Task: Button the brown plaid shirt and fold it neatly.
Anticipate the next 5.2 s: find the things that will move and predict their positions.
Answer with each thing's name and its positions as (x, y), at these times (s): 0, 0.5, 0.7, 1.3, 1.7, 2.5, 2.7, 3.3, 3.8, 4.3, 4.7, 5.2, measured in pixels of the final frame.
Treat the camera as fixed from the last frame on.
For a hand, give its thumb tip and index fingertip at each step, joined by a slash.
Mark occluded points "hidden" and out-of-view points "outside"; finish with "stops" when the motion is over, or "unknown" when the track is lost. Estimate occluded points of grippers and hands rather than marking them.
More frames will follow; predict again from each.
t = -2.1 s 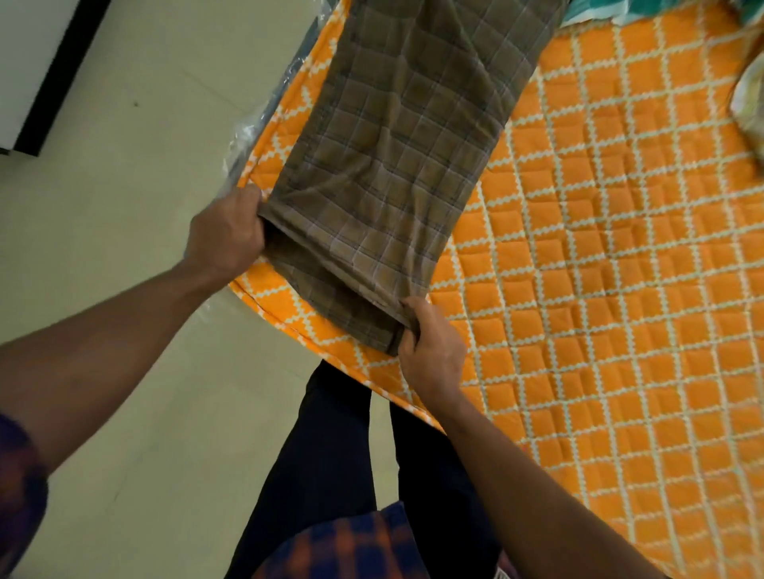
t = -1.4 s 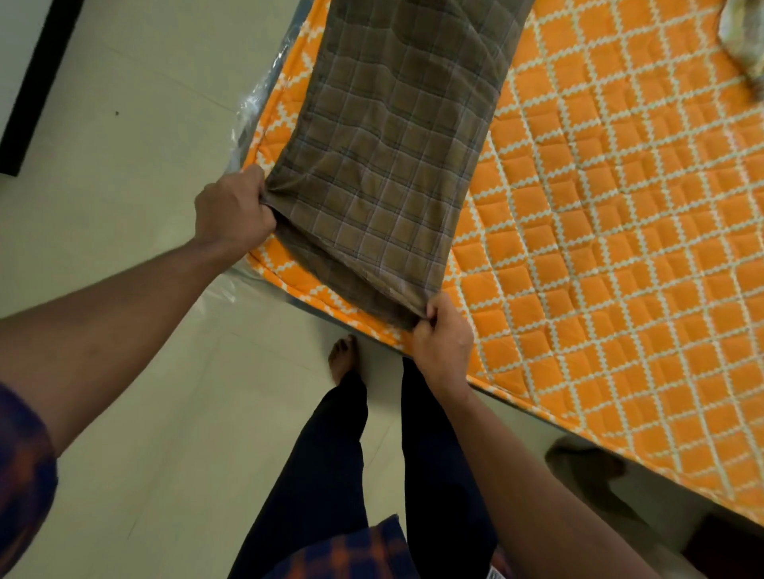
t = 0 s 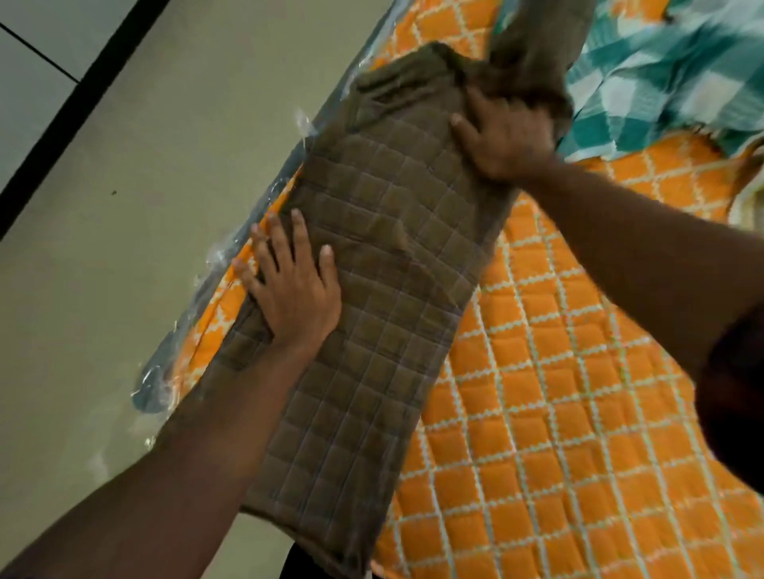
brown plaid garment: (382, 263) (395, 245) (394, 243) (395, 237) (396, 236) (383, 279) (363, 296) (224, 509) (290, 423) (371, 310) (363, 302) (328, 455)
left hand: (326, 252)/(295, 219) (399, 256)/(374, 206) (407, 289)/(385, 232) (425, 364)/(426, 319) (437, 379)/(430, 327) (264, 375)/(221, 326) (249, 393)/(231, 343) outside (220, 283)/(224, 274) (353, 365)/(366, 303) (265, 406)/(309, 339) (267, 403)/(282, 402)
right hand: (449, 120)/(462, 87) (463, 153)/(470, 110) (491, 126)/(507, 81) (571, 98)/(567, 112) (583, 84)/(586, 92) (453, 312)/(487, 286) (367, 441)/(424, 411) outside (445, 391)/(434, 359) (384, 394)/(402, 356) (359, 444)/(363, 385) (438, 464)/(441, 461)

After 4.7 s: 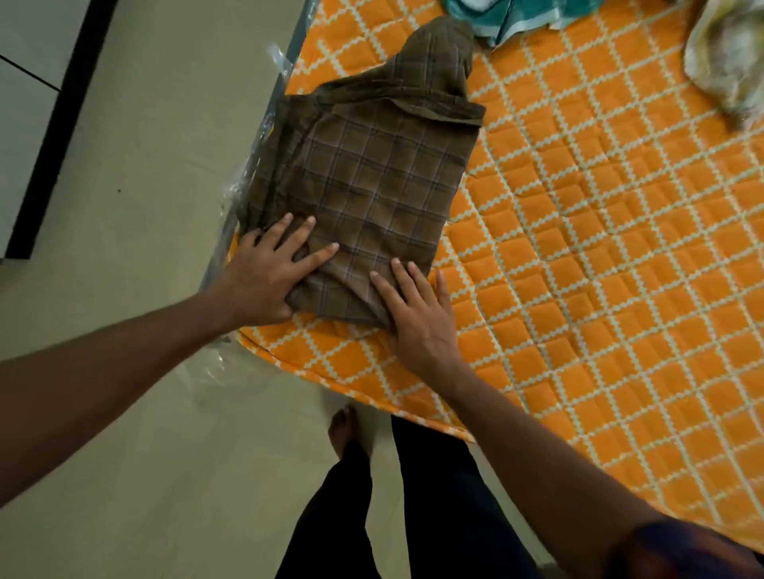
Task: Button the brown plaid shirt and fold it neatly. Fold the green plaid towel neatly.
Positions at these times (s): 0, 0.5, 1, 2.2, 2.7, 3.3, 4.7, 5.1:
brown plaid garment: (364, 197) (369, 267) (367, 224) (370, 302) (390, 300) (422, 350) (422, 350) hidden
green and white plaid towel: (513, 16) (513, 16) (513, 16) (513, 16) (513, 16) (513, 16) outside outside
left hand: (301, 307)/(326, 246) (303, 267)/(314, 273) (375, 190)/(366, 144) (326, 286)/(300, 241) (318, 300)/(331, 251) (221, 102)/(242, 94) outside outside
right hand: (386, 324)/(379, 274) (448, 293)/(452, 297) (445, 149)/(445, 158) (398, 341)/(452, 305) (349, 287)/(390, 255) (336, 116)/(379, 101) outside outside

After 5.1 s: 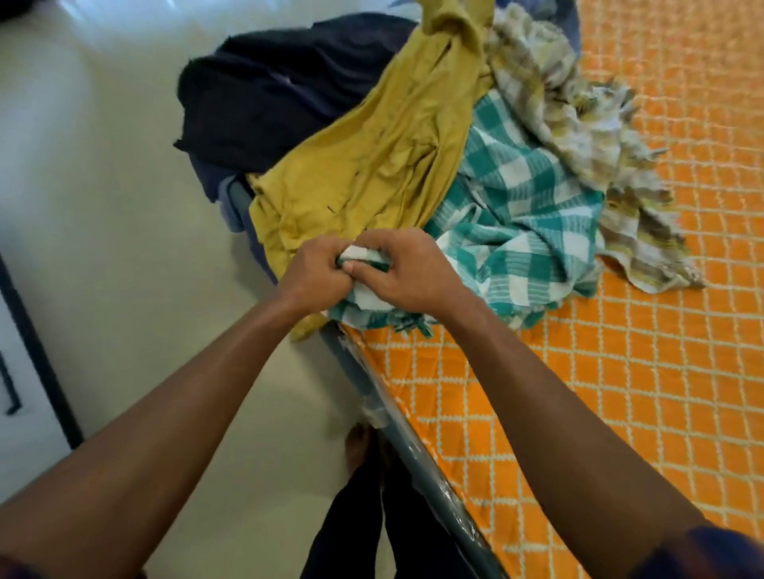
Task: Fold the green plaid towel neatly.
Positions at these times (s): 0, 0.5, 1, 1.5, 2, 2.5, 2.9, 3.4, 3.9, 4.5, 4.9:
green and white plaid towel: (501, 233) (407, 279) (373, 321) (395, 335) (346, 302) (409, 330) (433, 323) (468, 273) (476, 334) (480, 344) (456, 363)
left hand: (349, 275)/(359, 280) (157, 221)/(186, 202) (267, 287)/(294, 263) (383, 205)/(385, 224) (84, 139)/(153, 156) (444, 235)/(449, 218) (383, 184)/(394, 228) (422, 118)/(427, 193) (530, 217)/(504, 234) (516, 338)/(523, 302) (467, 298)/(464, 258)
right hand: (348, 263)/(354, 264) (493, 247)/(479, 229) (391, 271)/(385, 256) (384, 244)/(386, 230) (577, 123)/(553, 155) (566, 273)/(551, 259) (752, 302)/(739, 291) (511, 337)/(547, 360) (507, 221)/(503, 248) (557, 166)/(538, 182) (463, 261)/(475, 288)

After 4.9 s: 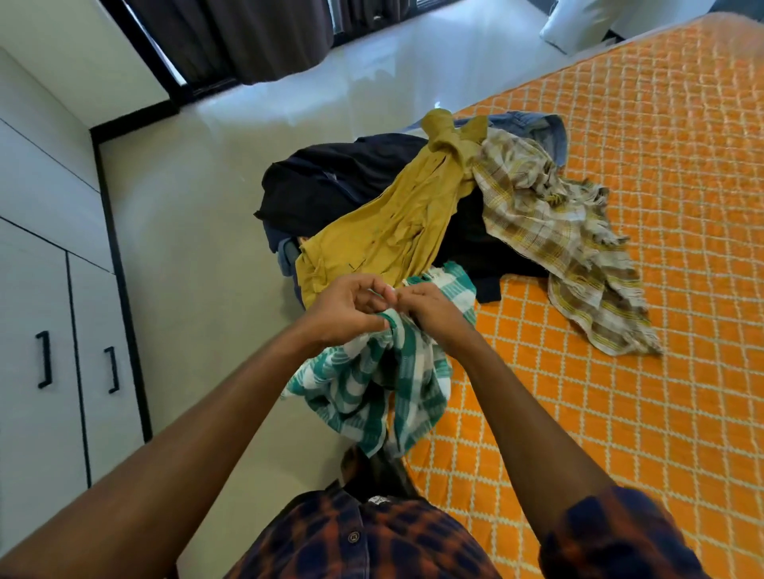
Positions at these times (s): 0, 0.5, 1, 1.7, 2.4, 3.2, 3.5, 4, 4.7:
green and white plaid towel: (382, 364) (376, 373) (367, 361) (373, 365) (372, 368) (361, 380) (357, 386) (366, 380) (323, 358)
left hand: (387, 326)/(389, 305) (357, 342)/(366, 324) (278, 293)/(275, 291) (352, 317)/(348, 310) (311, 281)/(342, 317) (324, 327)/(321, 333) (346, 334)/(362, 340) (340, 311)/(365, 347) (181, 302)/(205, 312)
right hand: (392, 307)/(398, 323) (392, 332)/(388, 338) (400, 360)/(390, 353) (360, 328)/(346, 318) (346, 337)/(330, 342) (408, 304)/(407, 282) (350, 321)/(357, 295) (347, 347)/(330, 345) (422, 354)/(431, 326)

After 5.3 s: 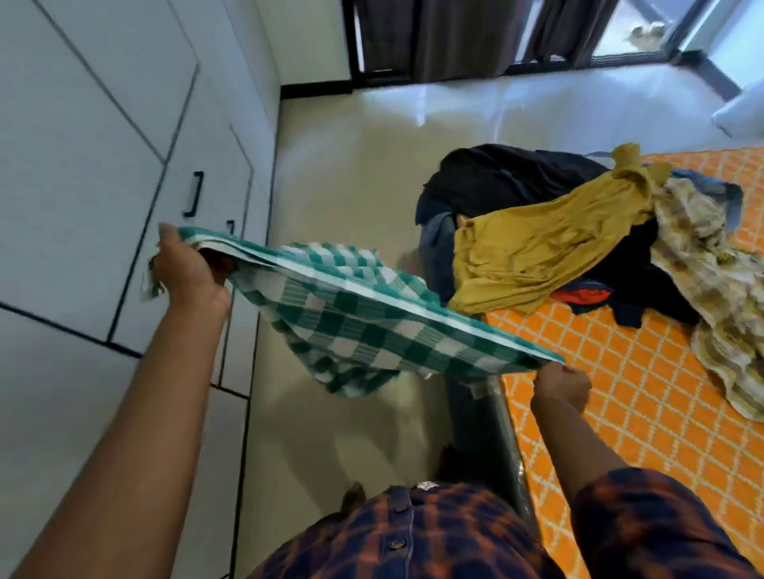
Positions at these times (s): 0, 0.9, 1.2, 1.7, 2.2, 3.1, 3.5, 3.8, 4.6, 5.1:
green and white plaid towel: (358, 316) (291, 303) (324, 314) (327, 405) (322, 360) (301, 324) (313, 326) (314, 217) (344, 335) (370, 387)
left hand: (171, 224)/(199, 225) (77, 283)/(96, 259) (255, 279)/(275, 300) (295, 293)/(326, 301) (254, 285)/(276, 295) (210, 295)/(224, 306) (244, 331)/(240, 327) (202, 205)/(244, 226) (281, 345)/(285, 331) (312, 340)/(314, 339)
right hand: (551, 368)/(547, 374) (488, 216)/(488, 225) (387, 264)/(382, 273) (298, 289)/(297, 313) (351, 384)/(357, 343) (402, 286)/(397, 275) (400, 281)/(397, 287) (401, 138)/(379, 169) (431, 321)/(424, 311) (464, 360)/(455, 363)

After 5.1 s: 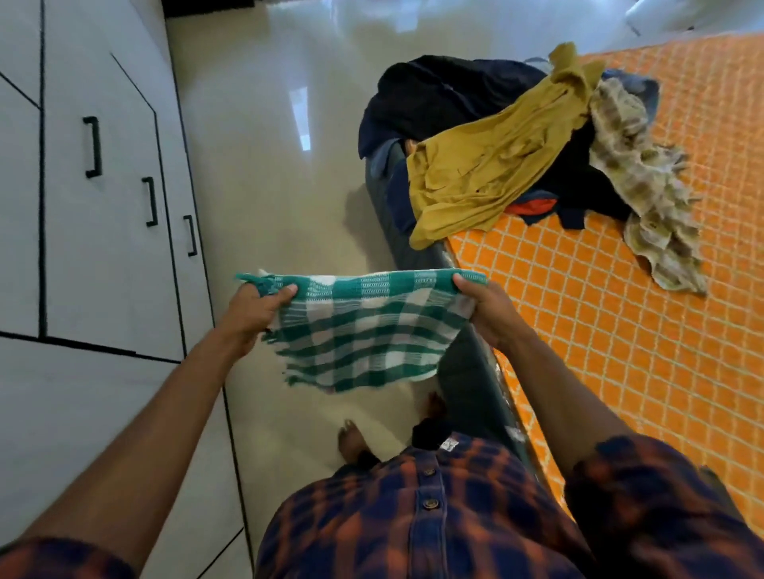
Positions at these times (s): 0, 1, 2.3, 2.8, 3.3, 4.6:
green and white plaid towel: (364, 322) (590, 281) (555, 331) (579, 346) (544, 330) (745, 461)
left hand: (293, 287)/(294, 287) (522, 288)/(511, 284) (516, 316)/(493, 286) (603, 362)/(602, 336) (524, 292)/(517, 291) (747, 435)/(739, 399)
right hand: (451, 279)/(442, 284) (677, 313)/(679, 321) (592, 359)/(598, 362) (614, 375)/(631, 371) (505, 359)/(519, 346) outside

